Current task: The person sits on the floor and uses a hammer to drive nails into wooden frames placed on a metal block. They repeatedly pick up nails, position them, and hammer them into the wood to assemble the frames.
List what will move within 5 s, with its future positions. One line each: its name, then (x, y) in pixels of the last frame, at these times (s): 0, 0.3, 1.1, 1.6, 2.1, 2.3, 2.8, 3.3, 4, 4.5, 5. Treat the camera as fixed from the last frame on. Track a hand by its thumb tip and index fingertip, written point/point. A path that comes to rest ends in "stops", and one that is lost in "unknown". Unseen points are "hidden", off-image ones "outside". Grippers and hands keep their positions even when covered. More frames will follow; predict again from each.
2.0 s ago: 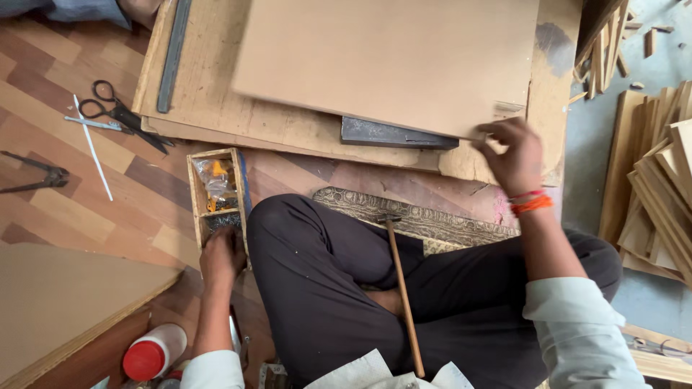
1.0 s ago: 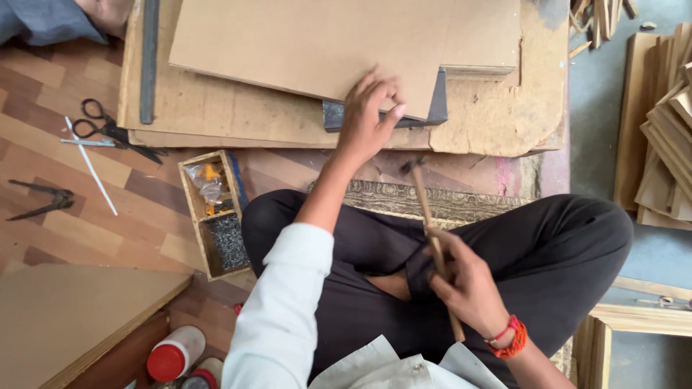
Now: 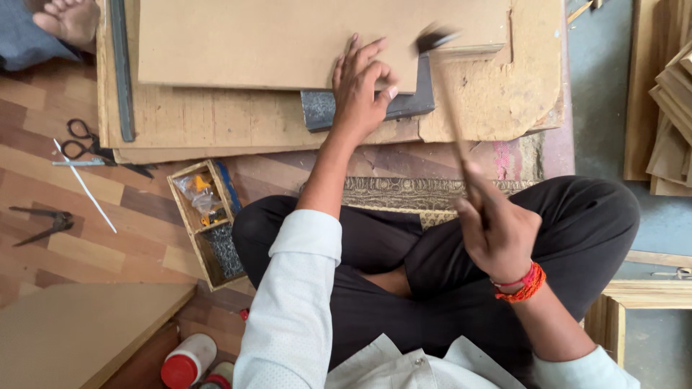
wooden-handled hammer: (456, 135) (452, 140) (439, 157) (455, 158) (447, 157) (447, 158) (446, 160) (446, 157) (455, 159) (441, 166) (428, 167)
tan board-backed wooden frame: (279, 39) (278, 41) (327, 45) (327, 45) (327, 45) (327, 45) (327, 45) (325, 54) (322, 59) (320, 42) (324, 27)
left hand: (392, 93)/(387, 87) (374, 88)/(388, 61) (230, 83)/(172, 90) (239, 149)/(211, 141) (241, 256)/(233, 245) (236, 256)/(232, 249) (248, 173)/(247, 161) (386, 96)/(381, 93) (364, 98)/(367, 61) (224, 112)/(186, 101) (206, 225)/(204, 218)
right hand: (460, 192)/(473, 162) (461, 195)/(469, 169) (446, 206)/(449, 166) (454, 202)/(468, 159) (453, 207)/(481, 159) (453, 214)/(483, 164) (457, 216)/(465, 178) (460, 212)/(464, 179) (465, 219)/(470, 195) (452, 222)/(455, 183) (443, 225)/(444, 187)

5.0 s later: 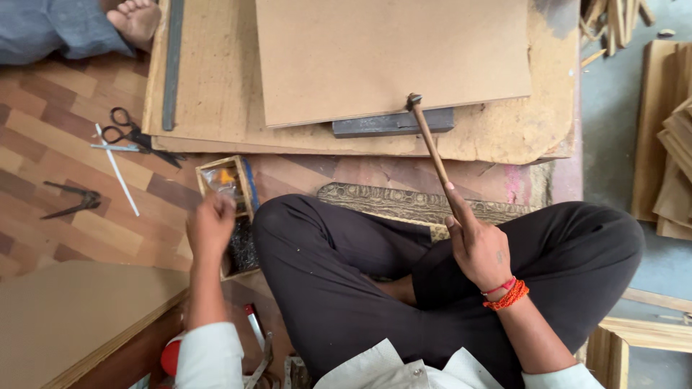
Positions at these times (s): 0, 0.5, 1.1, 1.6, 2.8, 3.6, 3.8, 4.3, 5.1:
wooden-handled hammer: (440, 171) (439, 159) (442, 162) (435, 153) (444, 157) (452, 131) (451, 133) (448, 141) (443, 156)
tan board-backed wooden frame: (394, 50) (394, 50) (394, 50) (395, 55) (369, 7) stops
left hand: (231, 206)/(230, 201) (243, 228)/(242, 226) (342, 119)/(344, 109) (389, 104)/(383, 105) (341, 112)/(335, 106) (241, 187)/(238, 184) (250, 225)/(249, 215) (248, 224)/(247, 219) (347, 108)/(345, 101)
right hand: (450, 221)/(454, 186) (452, 205)/(454, 177) (447, 213)/(452, 178) (446, 207)/(450, 173) (456, 210)/(455, 172) (465, 181)/(471, 152) unknown

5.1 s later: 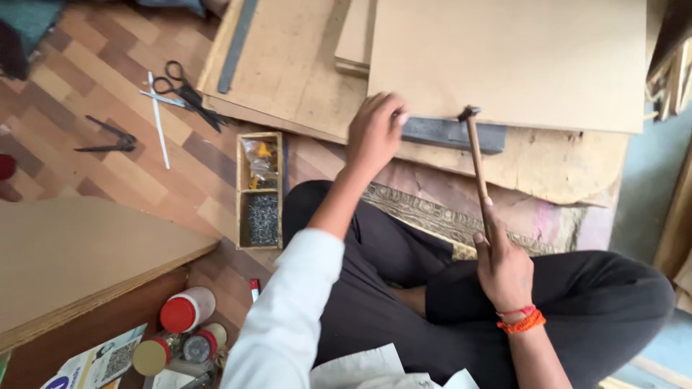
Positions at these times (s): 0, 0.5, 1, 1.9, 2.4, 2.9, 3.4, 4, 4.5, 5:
wooden-handled hammer: (481, 184) (466, 175) (501, 150) (477, 163) (472, 169) (468, 154) (468, 157) (475, 175) (479, 187) hidden
tan board-backed wooden frame: (508, 56) (508, 68) (507, 76) (485, 61) (485, 61) (501, 75) (504, 76) (499, 80) (462, 20) (462, 20)
left hand: (400, 115)/(400, 108) (427, 114)/(426, 110) (414, 118)/(411, 115) (264, 211)/(262, 207) (328, 139)/(332, 129) (420, 110)/(417, 105) (396, 106)/(410, 86) (401, 119)/(407, 104) (331, 143)/(331, 128) (265, 211)/(266, 199)
right hand: (478, 237)/(490, 203) (472, 230)/(480, 198) (496, 224)/(517, 193) (483, 222)/(494, 190) (473, 224)/(483, 192) (471, 217)/(481, 186) (472, 220)/(481, 192) (475, 231)/(483, 197) (480, 236)/(493, 204) unknown

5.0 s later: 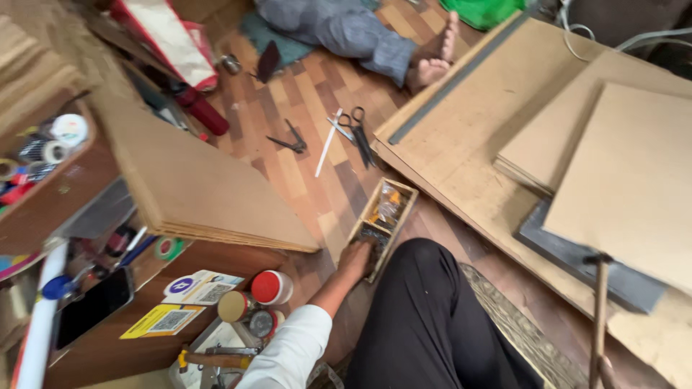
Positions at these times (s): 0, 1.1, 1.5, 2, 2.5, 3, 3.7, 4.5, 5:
wooden-handled hammer: hidden (595, 305) (603, 296) (579, 325) (509, 366) (509, 366) (509, 366) (510, 381) (575, 323)
tan board-backed wooden frame: (638, 182) outside outside outside outside outside (644, 209) (632, 215) (632, 215)
left hand: (372, 253)/(377, 243) (555, 240)/(555, 233) (542, 231)/(554, 219) (533, 228)/(552, 208) (533, 246)/(563, 239) (513, 209)/(511, 199) (469, 229)/(473, 222) (371, 254)/(371, 252) (474, 210)/(478, 200)

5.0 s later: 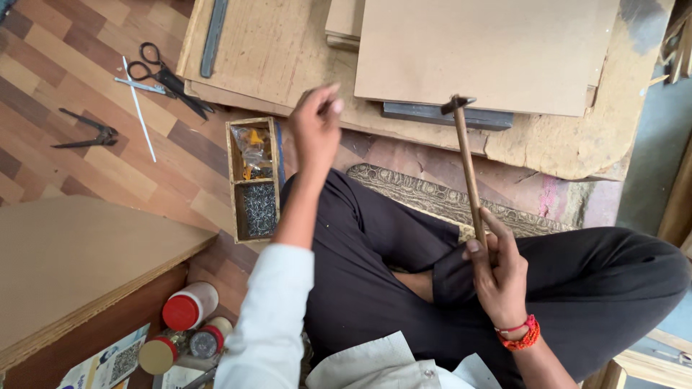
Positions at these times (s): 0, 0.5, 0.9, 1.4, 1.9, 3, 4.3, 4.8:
wooden-handled hammer: (470, 182) (462, 154) (460, 145) (460, 150) (473, 163) (613, 160) (522, 159) (614, 167)
tan board-backed wooden frame: (478, 48) (497, 48) (497, 41) (495, 46) (491, 45) (498, 40) (486, 40) (473, 33)
left hand: (337, 106)/(336, 92) (406, 88)/(401, 86) (405, 96)/(403, 89) (390, 87)/(394, 72) (372, 92)/(377, 66) (329, 130)/(330, 120) (433, 96)/(440, 82) (275, 197)/(271, 189)
right hand: (471, 240)/(484, 210) (474, 217)/(485, 188) (473, 208)/(479, 179) (468, 211)/(477, 187) (476, 220)/(483, 190) (565, 220)/(600, 192) (502, 217)/(514, 181) (584, 214)/(606, 179)

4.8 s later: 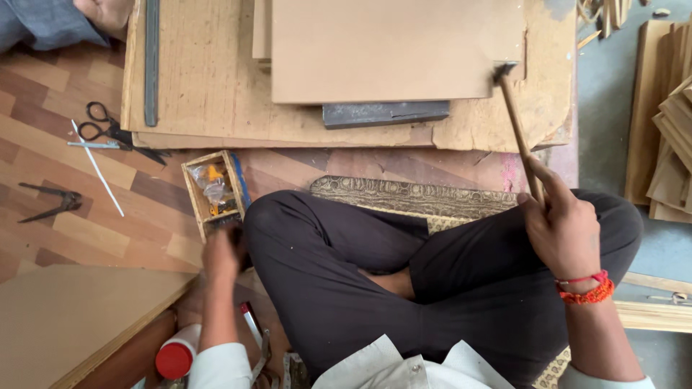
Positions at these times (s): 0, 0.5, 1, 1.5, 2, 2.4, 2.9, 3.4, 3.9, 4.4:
wooden-handled hammer: (524, 153) (483, 161) (442, 161) (445, 156) (467, 159) (443, 167) (483, 173) (486, 163) (474, 163) (464, 164)
tan board-backed wooden frame: (383, 45) (354, 54) (359, 50) (362, 50) (361, 52) (359, 46) (353, 41) (348, 45) (341, 42) (340, 38)
left hand: (242, 230)/(237, 223) (232, 234)/(229, 232) (365, 102)/(364, 98) (392, 98)/(389, 93) (373, 99)/(383, 82) (371, 105)/(379, 87) (242, 234)/(237, 227) (235, 232)/(231, 229) (226, 227)/(226, 222) (401, 91)/(401, 87)
right hand: (523, 195)/(536, 158) (485, 210)/(495, 174) (453, 211)/(457, 175) (459, 205)/(463, 176) (466, 206)/(471, 181) (455, 218)/(455, 181) (490, 220)/(495, 186) (492, 211)/(502, 178) (484, 216)/(488, 182) (477, 217)/(478, 181)

